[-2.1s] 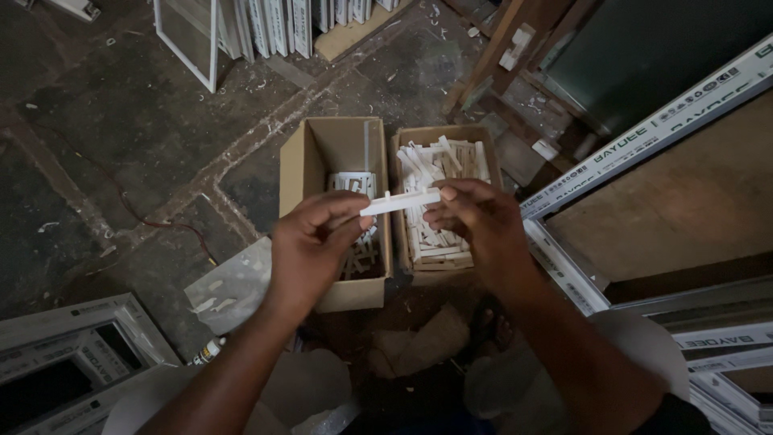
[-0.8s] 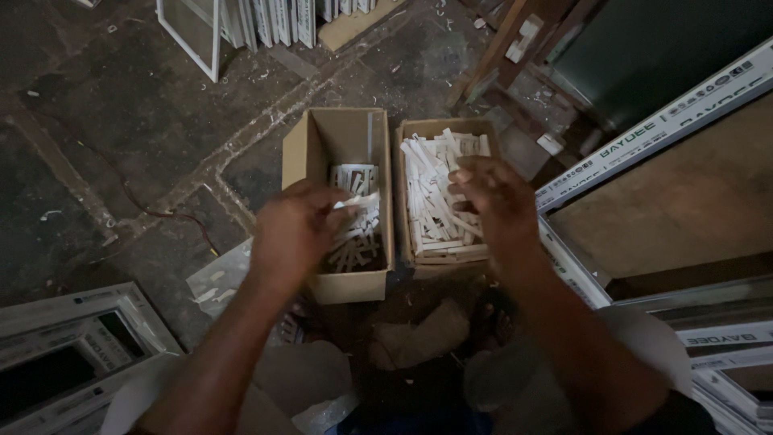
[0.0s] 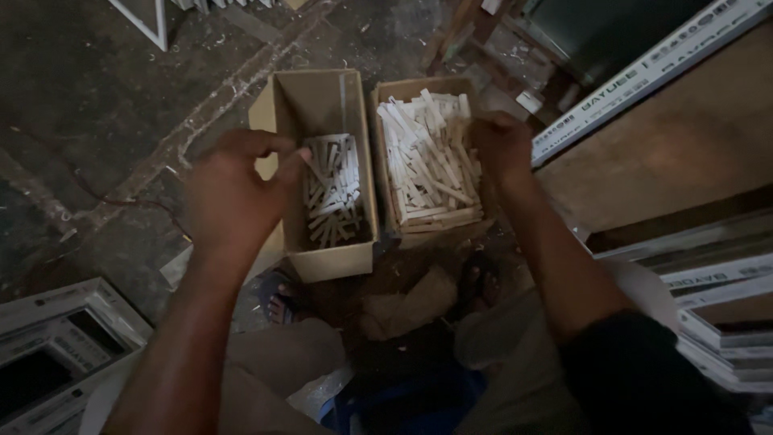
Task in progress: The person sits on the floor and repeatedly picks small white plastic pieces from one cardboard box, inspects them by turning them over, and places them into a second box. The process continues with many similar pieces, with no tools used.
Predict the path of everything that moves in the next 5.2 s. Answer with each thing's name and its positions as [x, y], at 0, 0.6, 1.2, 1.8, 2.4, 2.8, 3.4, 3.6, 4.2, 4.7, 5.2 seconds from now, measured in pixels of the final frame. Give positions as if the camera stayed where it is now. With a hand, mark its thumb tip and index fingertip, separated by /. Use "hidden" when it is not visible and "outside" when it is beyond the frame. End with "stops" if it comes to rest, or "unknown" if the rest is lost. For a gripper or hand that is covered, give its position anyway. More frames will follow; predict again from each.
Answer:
white slotted plastic piece: hidden hidden hidden hidden hidden hidden hidden hidden hidden [369, 113] [348, 139]
left hand: [303, 154]/[284, 146] [323, 158]/[306, 146] [343, 167]/[328, 153] [334, 167]/[318, 154] [337, 171]/[322, 154] [335, 175]/[325, 161] [336, 176]/[327, 160] [338, 176]/[330, 158] [348, 169]/[337, 157] [355, 151]/[351, 136] [354, 157]/[350, 150]
right hand: [474, 124]/[471, 124] [407, 184]/[402, 174] [406, 182]/[411, 176] [452, 149]/[447, 144] [404, 211]/[419, 205] [428, 196]/[438, 199] [449, 165]/[464, 159] [452, 163]/[464, 158] [440, 156]/[447, 154] [386, 144]/[385, 150] [396, 173]/[383, 160]

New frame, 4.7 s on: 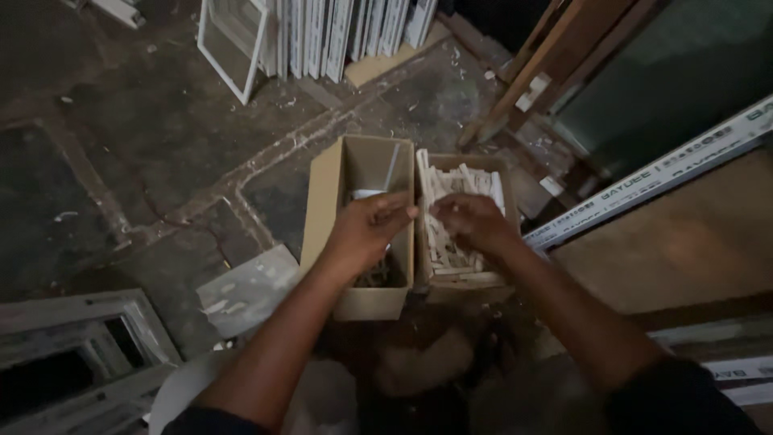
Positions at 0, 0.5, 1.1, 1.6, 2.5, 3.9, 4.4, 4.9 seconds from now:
white slotted plastic piece: [425, 181] [409, 201] [415, 214] [414, 221] [432, 232] [444, 221] [440, 218] [444, 213]
white tabbed plastic piece: hidden [452, 252] [455, 244] [457, 231] [446, 238] [446, 219] [443, 215] [447, 211]
left hand: [415, 212]/[410, 199] [413, 217]/[407, 210] [417, 227]/[411, 219] [415, 235]/[410, 225] [432, 253]/[428, 238] [418, 241]/[418, 218] [417, 229]/[421, 211] [418, 227]/[415, 202]
right hand: [437, 210]/[434, 214] [447, 236]/[434, 223] [457, 227]/[461, 195] [464, 228]/[458, 207] [449, 238]/[443, 228] [478, 214]/[463, 202] [478, 215]/[467, 205] [482, 214]/[480, 207]

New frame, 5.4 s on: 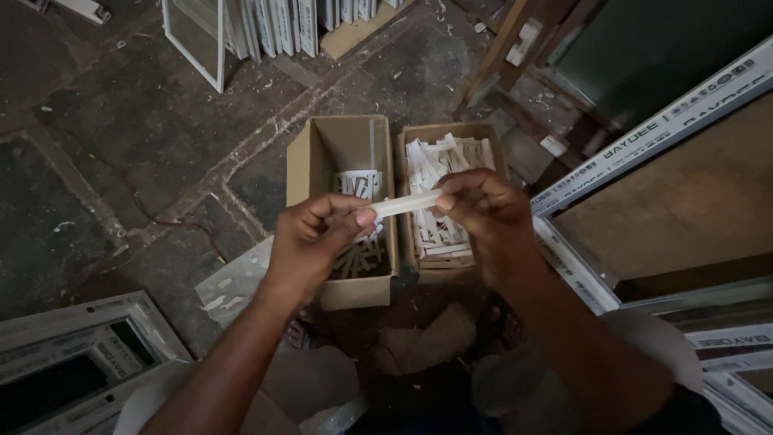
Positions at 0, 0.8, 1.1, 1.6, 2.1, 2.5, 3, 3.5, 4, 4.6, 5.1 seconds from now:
white slotted plastic piece: hidden hidden hidden hidden hidden hidden hidden [416, 175] [383, 206] [383, 208] [396, 223]
white tabbed plastic piece: hidden hidden hidden hidden hidden hidden hidden [460, 145] [442, 213] [415, 226] [411, 229]
left hand: [366, 217]/[369, 210] [342, 236]/[334, 229] [336, 227]/[320, 233] [344, 220]/[327, 211] [345, 213]/[327, 201] [346, 214]/[334, 210] [349, 219]/[336, 211] [391, 231]/[377, 212] [386, 231]/[383, 213] [384, 232]/[385, 215] [396, 250]/[395, 227]
right hand: [443, 202]/[444, 193] [470, 181]/[470, 168] [460, 199]/[465, 189] [493, 184]/[496, 179] [474, 209]/[480, 198] [472, 198]/[479, 187] [461, 228]/[469, 220] [423, 157]/[431, 155] [435, 191]/[429, 202] [422, 216]/[414, 210] [413, 222]/[409, 213]

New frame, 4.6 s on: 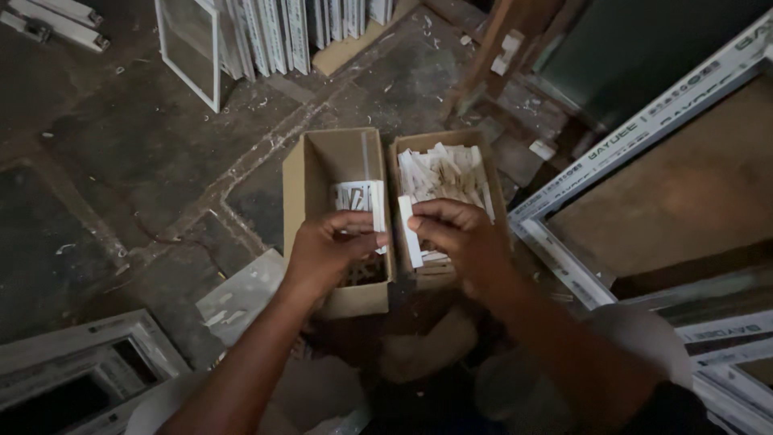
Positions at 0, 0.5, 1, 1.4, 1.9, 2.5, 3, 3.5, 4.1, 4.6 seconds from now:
white slotted plastic piece: [379, 216] [392, 230] [405, 226] [401, 221] [404, 228] [398, 244] [398, 248] [384, 234] [378, 220] [385, 220]
white tabbed plastic piece: [411, 232] [407, 235] [409, 226] [404, 221] [407, 229] [400, 244] [400, 248] [386, 235] [382, 220] [388, 220]
left hand: [381, 239]/[382, 223] [393, 257]/[391, 234] [401, 257]/[402, 224] [394, 262]/[393, 220] [389, 266]/[394, 237] [390, 254]/[396, 247] [395, 257]/[394, 256] [387, 246]/[381, 247] [386, 242]/[382, 230] [389, 244]/[387, 231]
right hand: [417, 222]/[409, 216] [409, 229]/[404, 220] [415, 219]/[415, 212] [412, 220]/[414, 185] [424, 210]/[417, 192] [414, 221]/[410, 203] [413, 225]/[411, 208] [413, 225]/[406, 208] [395, 256]/[396, 247] [400, 255]/[399, 248]

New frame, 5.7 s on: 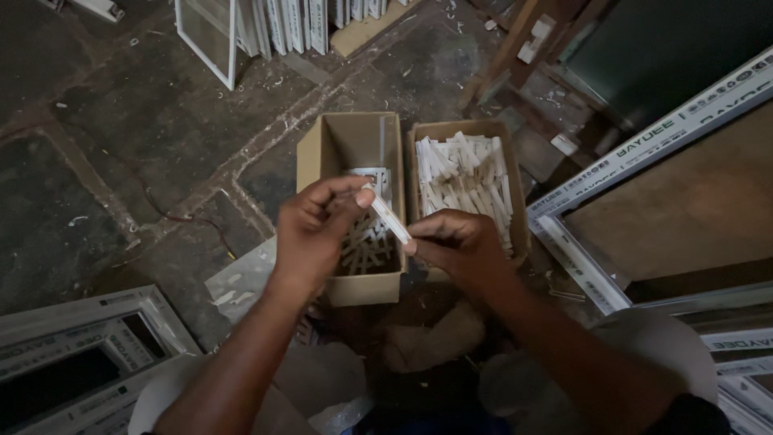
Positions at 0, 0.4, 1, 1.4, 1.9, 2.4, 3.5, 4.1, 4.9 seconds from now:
white slotted plastic piece: [388, 216] [387, 206] [393, 206] [402, 201] [343, 222] hidden hidden hidden hidden
white tabbed plastic piece: [389, 217] [389, 208] [394, 207] [403, 203] [344, 223] hidden hidden hidden hidden
left hand: [366, 197]/[369, 183] [361, 193]/[364, 176] [362, 192]/[365, 179] [370, 204]/[371, 188] [339, 230]/[333, 213] [335, 205]/[319, 196] [352, 201]/[339, 188] [353, 198]/[344, 189] [385, 216]/[400, 205]
right hand: [410, 249]/[408, 238] [413, 237]/[403, 231] [418, 231]/[414, 226] [434, 219]/[437, 195] [490, 183]/[493, 168] [517, 186]/[518, 179] [481, 205]/[490, 200] [464, 206]/[479, 203] [422, 235]/[422, 233]

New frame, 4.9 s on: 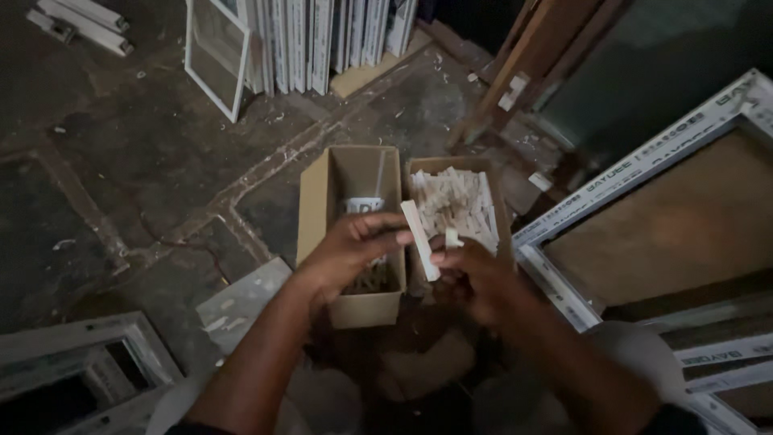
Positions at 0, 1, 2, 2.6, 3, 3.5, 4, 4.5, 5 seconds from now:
white slotted plastic piece: [420, 240] [400, 236] [405, 241] [414, 244] [423, 234] [425, 238] [423, 248] [419, 255] [424, 262]
white tabbed plastic piece: [453, 240] [427, 236] [425, 245] [423, 246] [426, 234] [428, 238] [426, 248] [422, 255] [426, 262]
left hand: [403, 236]/[414, 228] [404, 243]/[402, 226] [414, 247]/[407, 226] [418, 253]/[413, 228] [426, 263]/[421, 221] [423, 271]/[424, 226] [416, 276]/[419, 250] [409, 251]/[412, 234] [407, 246]/[409, 236]
right hand: [434, 255]/[433, 253] [434, 229]/[420, 220] [422, 241]/[421, 231] [425, 243]/[424, 239] [427, 241]/[428, 239] [427, 243]/[423, 228] [426, 255]/[429, 235] [422, 253]/[417, 229] [417, 261]/[419, 247]

